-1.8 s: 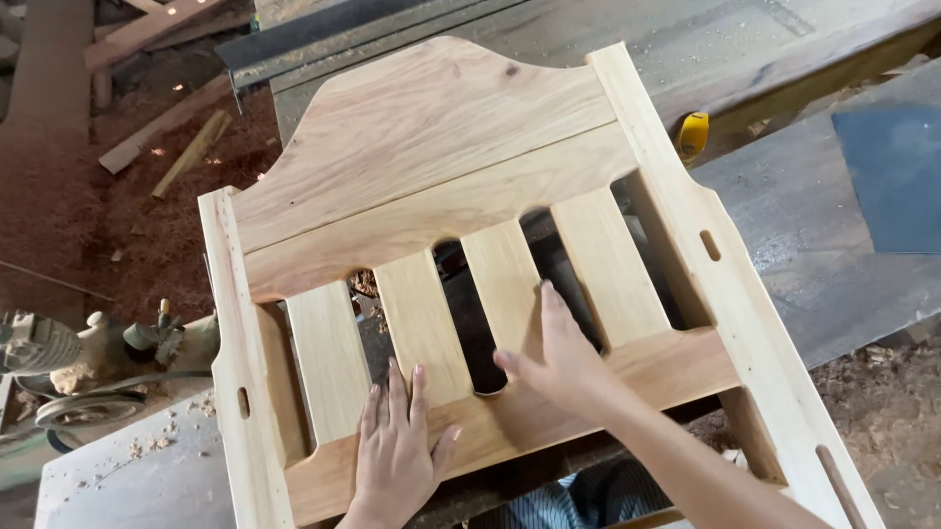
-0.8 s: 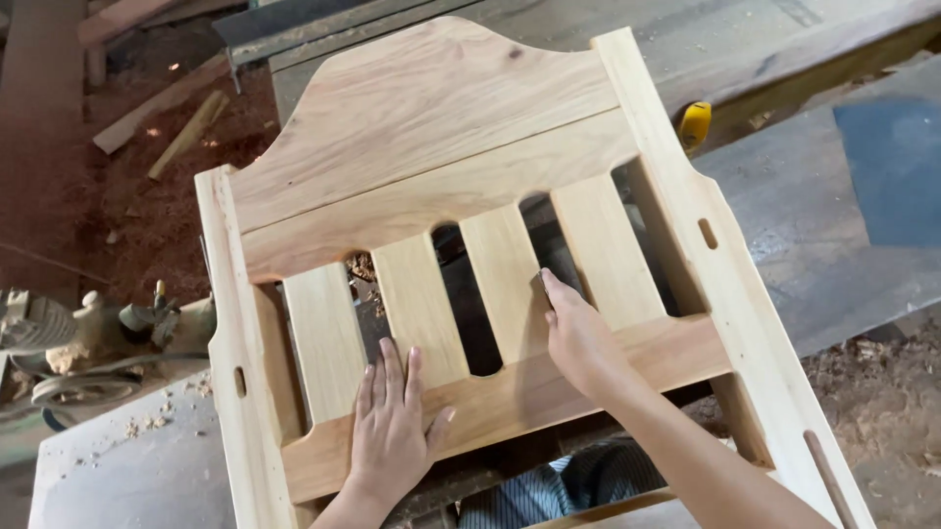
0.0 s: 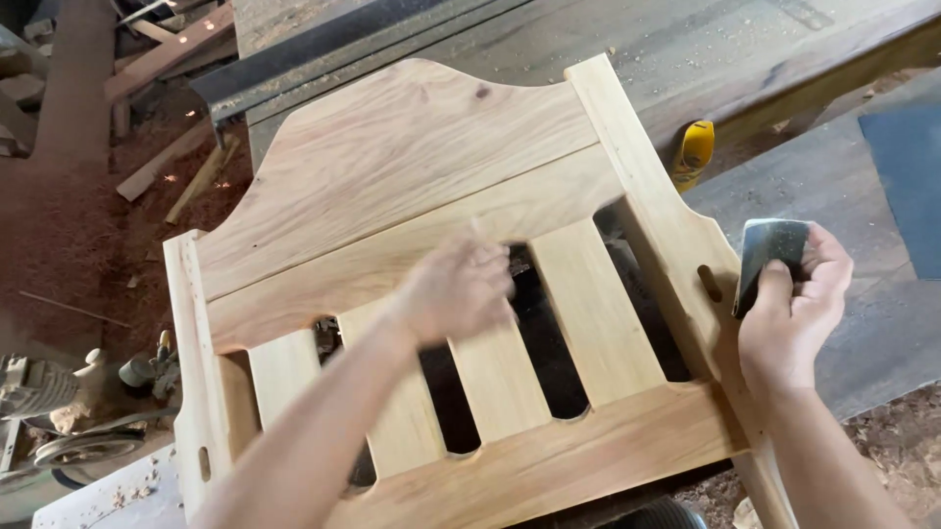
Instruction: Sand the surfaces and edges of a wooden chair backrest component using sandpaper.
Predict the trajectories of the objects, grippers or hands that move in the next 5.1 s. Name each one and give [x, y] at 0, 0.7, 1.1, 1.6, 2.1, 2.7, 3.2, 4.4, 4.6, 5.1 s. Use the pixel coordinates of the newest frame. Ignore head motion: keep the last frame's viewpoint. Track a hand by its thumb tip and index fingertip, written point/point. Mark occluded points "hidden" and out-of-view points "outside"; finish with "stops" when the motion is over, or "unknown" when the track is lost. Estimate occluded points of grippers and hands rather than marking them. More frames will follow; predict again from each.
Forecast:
folded dark sandpaper: [770, 256] [773, 255] [784, 257] [792, 250] [791, 242] [809, 230] [802, 231] [445, 242] [455, 230] [463, 237]
left hand: [516, 334]/[500, 304] [503, 302]/[474, 246] [741, 446]/[669, 348] [528, 225]/[479, 176] [506, 320]/[451, 280] [479, 263]/[491, 270] [519, 305]/[468, 275] [273, 360]/[217, 330] stops
right hand: [780, 268]/[803, 237] [779, 271]/[794, 243] [792, 262]/[807, 239] [800, 259]/[814, 240] [801, 259]/[809, 242] [817, 245]/[802, 241] [809, 234]/[789, 238] [427, 244]/[454, 190] [421, 240]/[459, 196] [450, 254]/[456, 202]

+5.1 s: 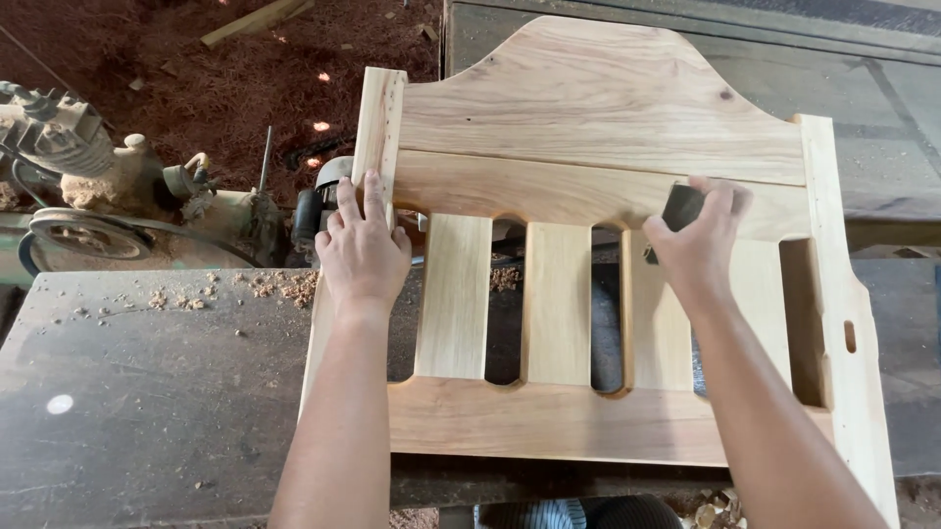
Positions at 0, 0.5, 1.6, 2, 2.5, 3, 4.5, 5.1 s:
folded dark sandpaper: [678, 215] [594, 294] [567, 195] [529, 209] [525, 225] [523, 238] [511, 214] [507, 235]
right hand: [650, 222]/[694, 182] [570, 305]/[598, 275] [570, 215]/[558, 172] [544, 219]/[522, 191] [545, 211]/[532, 220] [536, 225]/[533, 231] [516, 211]/[516, 214] [516, 220]/[515, 224]

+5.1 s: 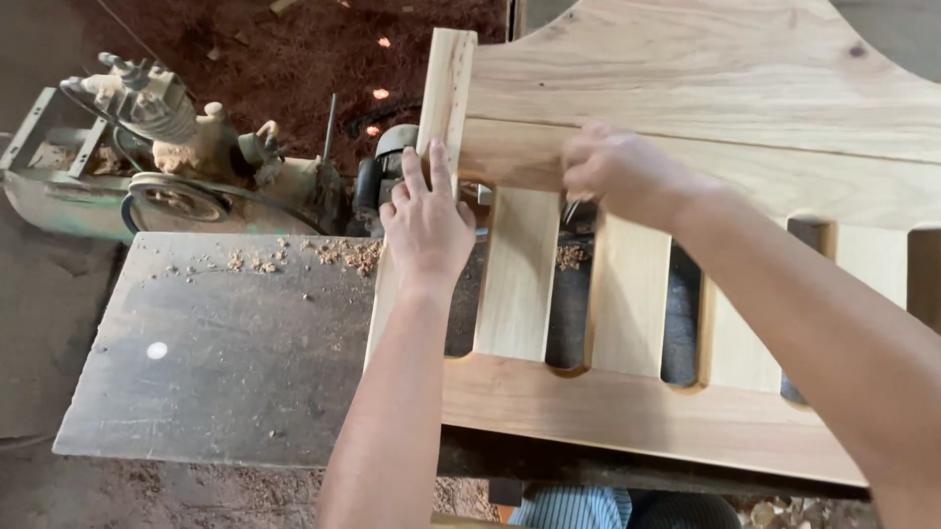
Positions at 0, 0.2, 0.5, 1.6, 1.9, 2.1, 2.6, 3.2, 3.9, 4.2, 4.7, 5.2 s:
folded dark sandpaper: [572, 209] [588, 181] [584, 216] [586, 223] [582, 216] [581, 229] [577, 237] [604, 207] [568, 143] [646, 89] [741, 184] [731, 211]
left hand: [455, 207]/[427, 138] [454, 207]/[429, 137] [455, 208]/[426, 139] [466, 219]/[436, 154] [468, 226]/[436, 160] [469, 224]/[439, 159] [467, 222]/[437, 158] [468, 219]/[439, 154] [465, 223]/[436, 154] [465, 215]/[437, 150] stops
right hand: [583, 191]/[582, 196] [597, 174]/[599, 183] [594, 198]/[589, 207] [600, 201]/[599, 207] [590, 202]/[595, 209] [583, 211]/[592, 214] [597, 208]/[602, 212] [620, 194]/[612, 201] [588, 206]/[578, 124] [636, 125]/[654, 88] [744, 208]/[747, 175] [761, 206]/[727, 202]

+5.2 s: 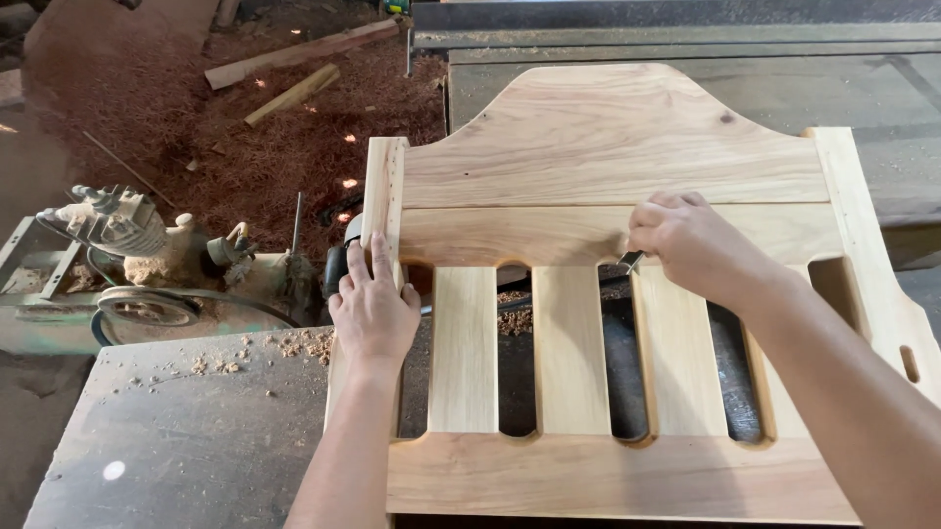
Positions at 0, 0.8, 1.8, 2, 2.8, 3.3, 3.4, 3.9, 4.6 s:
folded dark sandpaper: [632, 257] [612, 286] [613, 264] [615, 260] [606, 258] [612, 266] [611, 273] [649, 190] [628, 222]
right hand: [655, 251]/[627, 250] [638, 267]/[632, 278] [623, 253]/[616, 261] [623, 251]/[619, 263] [613, 255]/[612, 260] [618, 257]/[620, 267] [616, 261]/[616, 271] [643, 203]/[635, 208] [621, 256]/[635, 202]

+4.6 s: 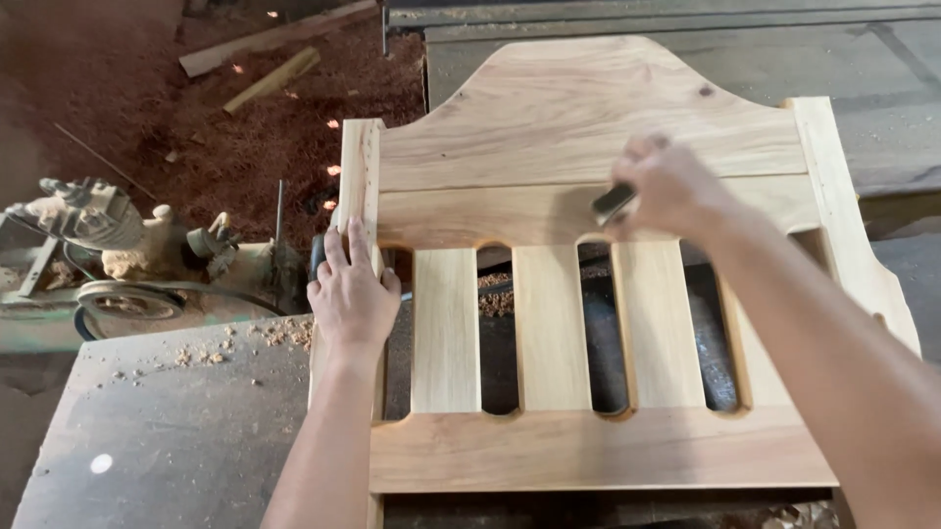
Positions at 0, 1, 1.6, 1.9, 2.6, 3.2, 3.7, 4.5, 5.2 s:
folded dark sandpaper: [613, 201] [733, 207] [712, 227] [716, 225] [713, 232] [703, 227] [711, 219] [722, 223] [693, 254]
right hand: [607, 236]/[620, 181] [729, 202]/[768, 171] [699, 208]/[736, 196] [718, 204]/[750, 178] [720, 209]/[741, 195] [704, 212]/[718, 195] [724, 183]/[737, 168] [726, 203]/[739, 199] [718, 207]/[730, 206]

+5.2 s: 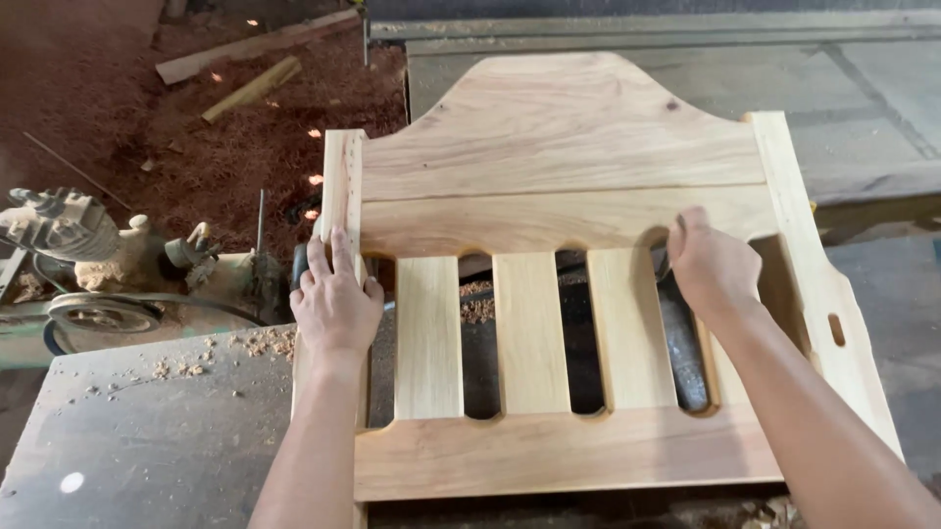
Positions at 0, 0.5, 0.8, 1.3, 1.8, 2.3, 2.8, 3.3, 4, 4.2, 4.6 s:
folded dark sandpaper: [665, 262] [683, 227] [687, 229] [674, 257] [754, 203] [650, 186] [722, 205] [666, 239] [670, 248] [667, 250] [657, 254]
right hand: [686, 216]/[698, 215] [703, 194]/[713, 183] [697, 199]/[706, 191] [685, 221]/[701, 221] [799, 174]/[785, 180] [688, 176]/[672, 175] [742, 184]/[755, 182] [673, 228]/[690, 231] [673, 226]/[690, 230] [670, 231]/[685, 234] [678, 244]/[674, 238]

